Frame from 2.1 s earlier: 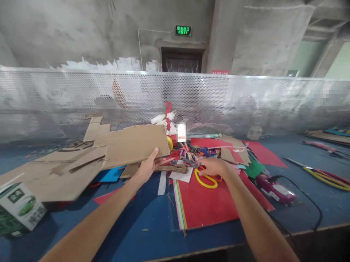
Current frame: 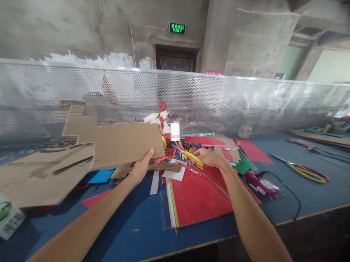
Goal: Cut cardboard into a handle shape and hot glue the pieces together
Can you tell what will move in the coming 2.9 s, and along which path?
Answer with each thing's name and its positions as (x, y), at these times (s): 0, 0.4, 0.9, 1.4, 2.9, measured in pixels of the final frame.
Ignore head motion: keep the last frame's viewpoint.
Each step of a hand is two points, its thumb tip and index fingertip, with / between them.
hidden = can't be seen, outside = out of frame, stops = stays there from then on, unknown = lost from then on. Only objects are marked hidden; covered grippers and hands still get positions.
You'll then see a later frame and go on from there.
stepped brown cardboard piece: (119, 142) (118, 142) (116, 142) (107, 145) (104, 146)
scissors with yellow and red handles: (189, 156) (193, 152) (199, 143) (180, 160) (171, 165)
left hand: (155, 150)/(157, 153) (155, 150)/(156, 152) (154, 150)/(155, 150) (148, 144)/(151, 144) (145, 143)/(149, 142)
right hand: (191, 162)/(194, 165) (193, 151)/(193, 156) (199, 146)/(194, 144) (172, 155)/(173, 159) (166, 162)/(165, 167)

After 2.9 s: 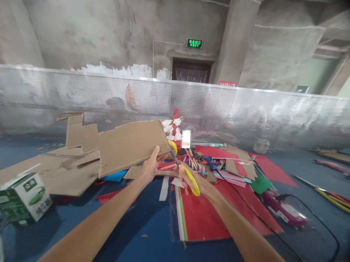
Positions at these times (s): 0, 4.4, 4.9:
stepped brown cardboard piece: (123, 146) (136, 148) (138, 148)
left hand: (159, 147)/(163, 146) (170, 157)/(173, 155) (172, 158)/(175, 156)

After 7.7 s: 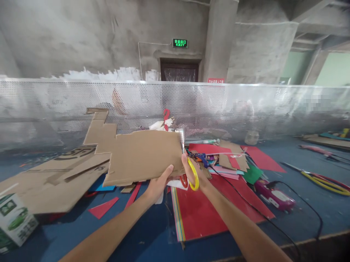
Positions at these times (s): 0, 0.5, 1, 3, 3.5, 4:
stepped brown cardboard piece: (138, 154) (141, 155) (132, 153) (123, 155) stops
scissors with yellow and red handles: hidden (189, 168) (189, 166) (180, 174) stops
left hand: (172, 166)/(174, 162) (174, 166)/(174, 159) (172, 165)/(173, 159) (161, 158)/(165, 158) stops

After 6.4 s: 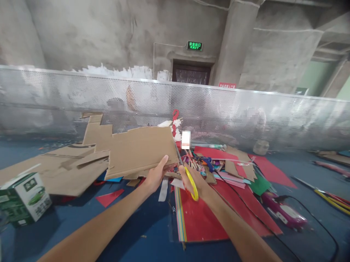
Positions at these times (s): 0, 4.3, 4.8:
stepped brown cardboard piece: (135, 149) (145, 144) (151, 141)
scissors with yellow and red handles: (187, 177) (191, 195) (191, 195)
left hand: (168, 156)/(173, 156) (176, 166)/(175, 165) (174, 170)/(176, 162)
right hand: (179, 165)/(178, 172) (181, 171)/(181, 173) (183, 164)/(184, 164)

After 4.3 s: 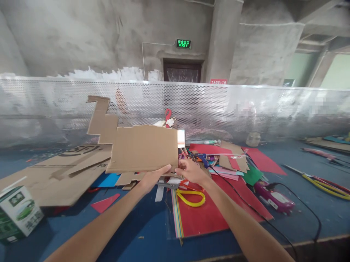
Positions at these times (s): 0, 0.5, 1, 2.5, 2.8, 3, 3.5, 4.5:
stepped brown cardboard piece: (138, 146) (143, 143) (164, 147) (141, 140) (138, 140) (132, 140) (133, 141) (140, 144)
scissors with yellow and red handles: (186, 194) (186, 194) (186, 194) (186, 194) (185, 192) (189, 188) (180, 169) (174, 176)
left hand: (170, 166)/(169, 165) (168, 170)/(170, 161) (158, 170)/(161, 160) (155, 154)/(156, 153) (151, 152)/(153, 151) (148, 150)/(149, 149) (150, 151)/(150, 149) (156, 155)/(159, 152)
right hand: (176, 170)/(176, 172) (177, 163)/(179, 163) (184, 158)/(184, 156) (187, 199)/(179, 184) (186, 195)/(182, 187) (190, 189)/(184, 186) (175, 169)/(175, 170) (165, 172)/(170, 174)

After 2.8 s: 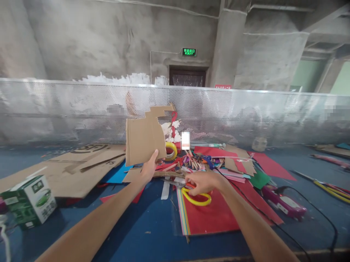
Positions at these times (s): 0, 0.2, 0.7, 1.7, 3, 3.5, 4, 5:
stepped brown cardboard piece: (146, 138) (141, 138) (141, 139) (148, 142) (155, 142) (155, 142) (158, 142) (161, 143)
scissors with yellow and red handles: (191, 191) (196, 185) (188, 165) (181, 172) (185, 171) (185, 172) (185, 173) (189, 169)
left hand: (158, 151)/(159, 150) (155, 148)/(156, 148) (157, 149)/(157, 148) (163, 153)/(165, 151) (168, 156)/(171, 157) (168, 157)/(172, 157) (171, 158)/(173, 156) (172, 159)/(175, 157)
right hand: (192, 195)/(188, 186) (197, 188)/(190, 185) (182, 166)/(181, 168) (172, 169)/(177, 172) (178, 163)/(178, 173) unknown

